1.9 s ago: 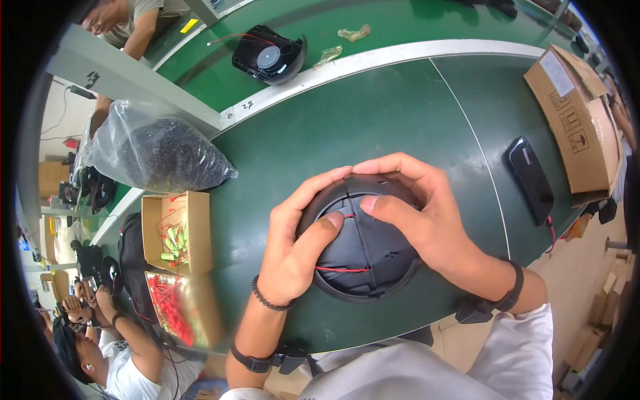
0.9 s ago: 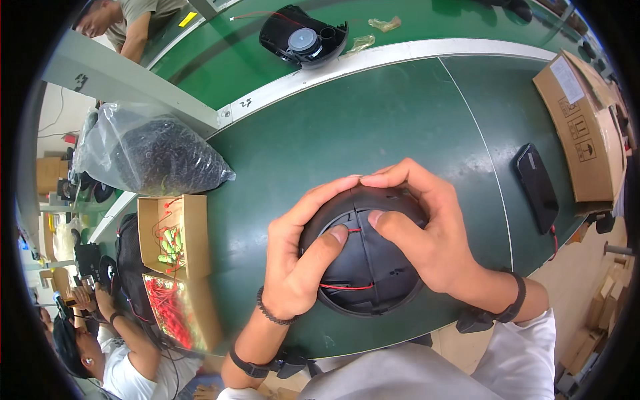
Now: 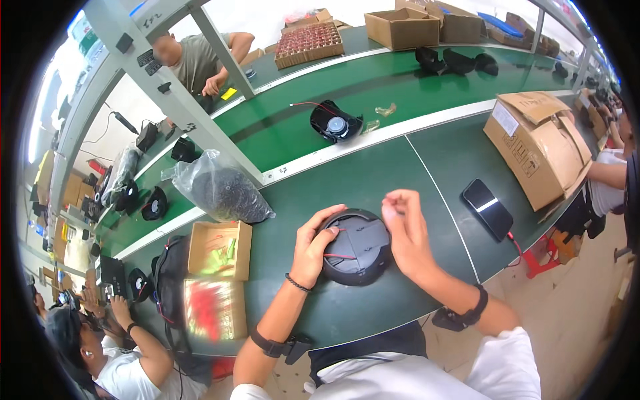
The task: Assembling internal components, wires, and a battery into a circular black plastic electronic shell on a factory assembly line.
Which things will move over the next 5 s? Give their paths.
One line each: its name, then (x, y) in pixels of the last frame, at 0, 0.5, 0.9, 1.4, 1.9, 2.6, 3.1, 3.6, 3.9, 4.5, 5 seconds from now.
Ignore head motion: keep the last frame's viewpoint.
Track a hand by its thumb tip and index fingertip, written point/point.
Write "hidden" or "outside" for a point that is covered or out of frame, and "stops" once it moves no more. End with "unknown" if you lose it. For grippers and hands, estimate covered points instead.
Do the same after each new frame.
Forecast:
black shell half with speaker and wires: (339, 250) (385, 252) (392, 263) (421, 246) (411, 253) (400, 259) (385, 254) (393, 252) (404, 240) (436, 216) (437, 220)
empty black shell half: (374, 245) (345, 265) (350, 262) (372, 257) (354, 264) (342, 264) (326, 261) (330, 265) (319, 254) (332, 122) (345, 99)
left hand: (334, 230)/(344, 208) (316, 226)/(352, 202) (338, 254)/(359, 218) (439, 288)/(367, 209) (407, 285)/(372, 214) (390, 273)/(371, 225) (363, 259)/(351, 220) (371, 272)/(354, 226) (342, 257)/(312, 209) (314, 114)/(305, 119) (396, 106)/(371, 94)
right hand: (375, 219)/(390, 201) (374, 303)/(407, 212) (392, 316)/(403, 215) (449, 278)/(404, 214) (455, 255)/(389, 226) (442, 255)/(382, 237) (431, 246)/(383, 234) (386, 268)/(403, 215) (424, 227)/(423, 204) (458, 207)/(454, 196) (450, 237)/(468, 200)

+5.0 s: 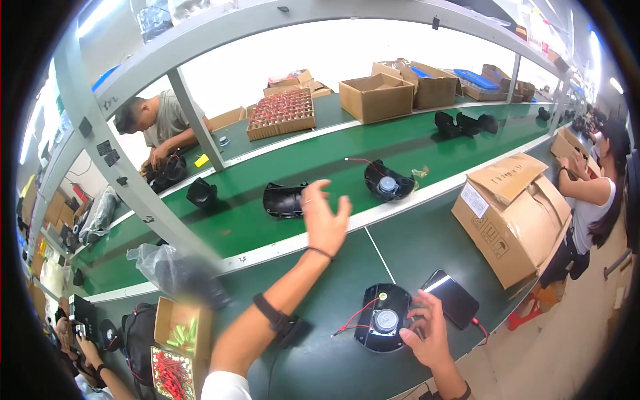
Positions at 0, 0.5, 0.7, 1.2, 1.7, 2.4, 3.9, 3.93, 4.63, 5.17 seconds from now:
black shell half with speaker and wires: (384, 318) (393, 313) (382, 304) stops
black shell half with speaker and wires: (388, 182) (388, 194) (326, 247) (259, 367) (254, 371) (256, 377) (266, 374) (265, 374) (265, 213) (278, 218)
black shell half with speaker and wires: (89, 315) (89, 315) (89, 315) (89, 315) (89, 315) (89, 315) (89, 315) (89, 315) (89, 315) (196, 253)
green battery with red wire: hidden hidden hidden hidden hidden (181, 313) (271, 388) (270, 386) hidden hidden
left hand: (346, 196)/(322, 182) (366, 183)/(360, 181) (314, 222)/(310, 215) (264, 343)/(256, 319) (280, 383)/(231, 346) (286, 386)/(243, 348) outside/(245, 360) outside/(244, 359) (296, 216)/(248, 200) (245, 245)/(223, 210)
right hand: (400, 331)/(421, 292) (417, 317)/(431, 293) (434, 298)/(440, 278) (277, 327)/(273, 302) (184, 339)/(175, 328) (183, 322)/(173, 304) outside/(269, 388) outside/(268, 387) (357, 368)/(363, 350) (354, 367)/(358, 348)

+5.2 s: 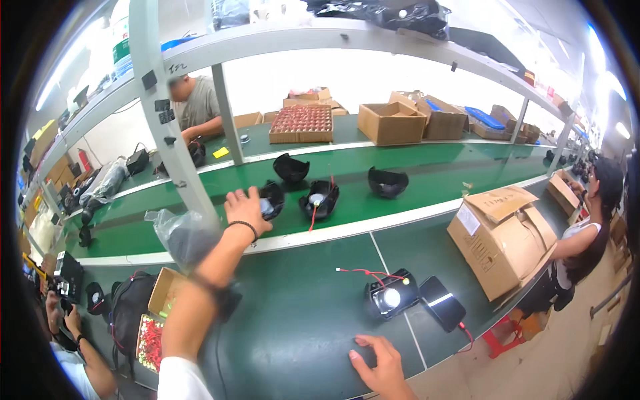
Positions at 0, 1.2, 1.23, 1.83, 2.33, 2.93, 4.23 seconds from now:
black shell half with speaker and wires: (268, 201) (249, 366) (245, 363) (239, 368) (250, 363) (241, 353) (246, 347)
green battery with red wire: hidden hidden hidden (150, 282) (191, 266) (281, 339) (245, 361)
left hand: (269, 231)/(254, 195) (275, 373)/(238, 342) (267, 376)/(233, 347) (255, 378)/(222, 344) (271, 379)/(234, 347) (276, 367)/(235, 329) (281, 376)/(246, 337)
right hand: (354, 355)/(361, 336) (178, 298)/(182, 294) (167, 303)/(170, 299) (157, 286)/(157, 282) (184, 276)/(179, 264) (286, 345)/(295, 321) (277, 391)/(267, 368)

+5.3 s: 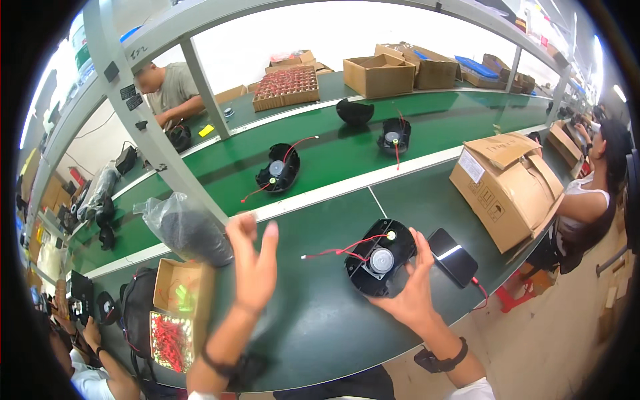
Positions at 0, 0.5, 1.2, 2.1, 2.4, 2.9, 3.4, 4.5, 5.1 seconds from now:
black shell half with speaker and wires: (381, 258) (325, 300) (314, 332) (272, 304) (269, 294) (257, 296) (262, 301) (261, 282) (272, 307)
empty black shell half: (354, 112) (354, 112) (354, 112) (354, 112) (354, 112) (354, 112) (354, 112) (405, 117) (401, 118)
left hand: (271, 230)/(247, 219) (295, 319)/(282, 298) (294, 317)/(290, 292) (256, 310)/(241, 276) (243, 299)/(239, 274) (240, 304)/(218, 276) (230, 299)/(247, 288) (244, 302)/(256, 291) (269, 294)/(265, 273)
right hand: (359, 293)/(415, 231) (326, 327)/(356, 275) (325, 359)/(330, 315) (299, 352)/(290, 348) (283, 353)/(277, 346) (290, 336)/(293, 328) (276, 351)/(263, 338) (416, 120)/(423, 101) (419, 137)/(419, 119)

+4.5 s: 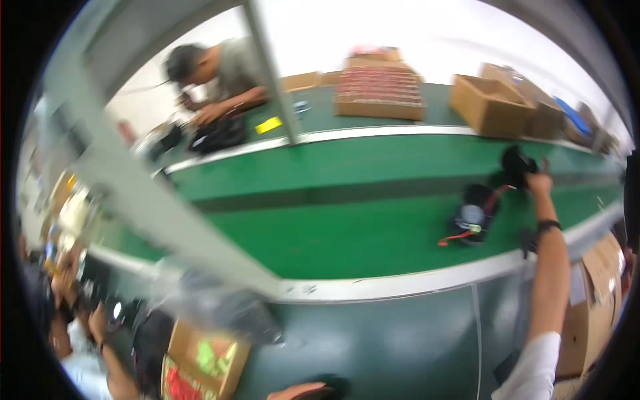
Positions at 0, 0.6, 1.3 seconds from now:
black shell half with speaker and wires: (322, 391) outside outside
empty black shell half: (518, 166) (552, 228) outside
left hand: outside/(310, 384) outside/(330, 383) outside/(362, 395)
right hand: (530, 175)/(541, 154) (559, 244)/(566, 218) outside

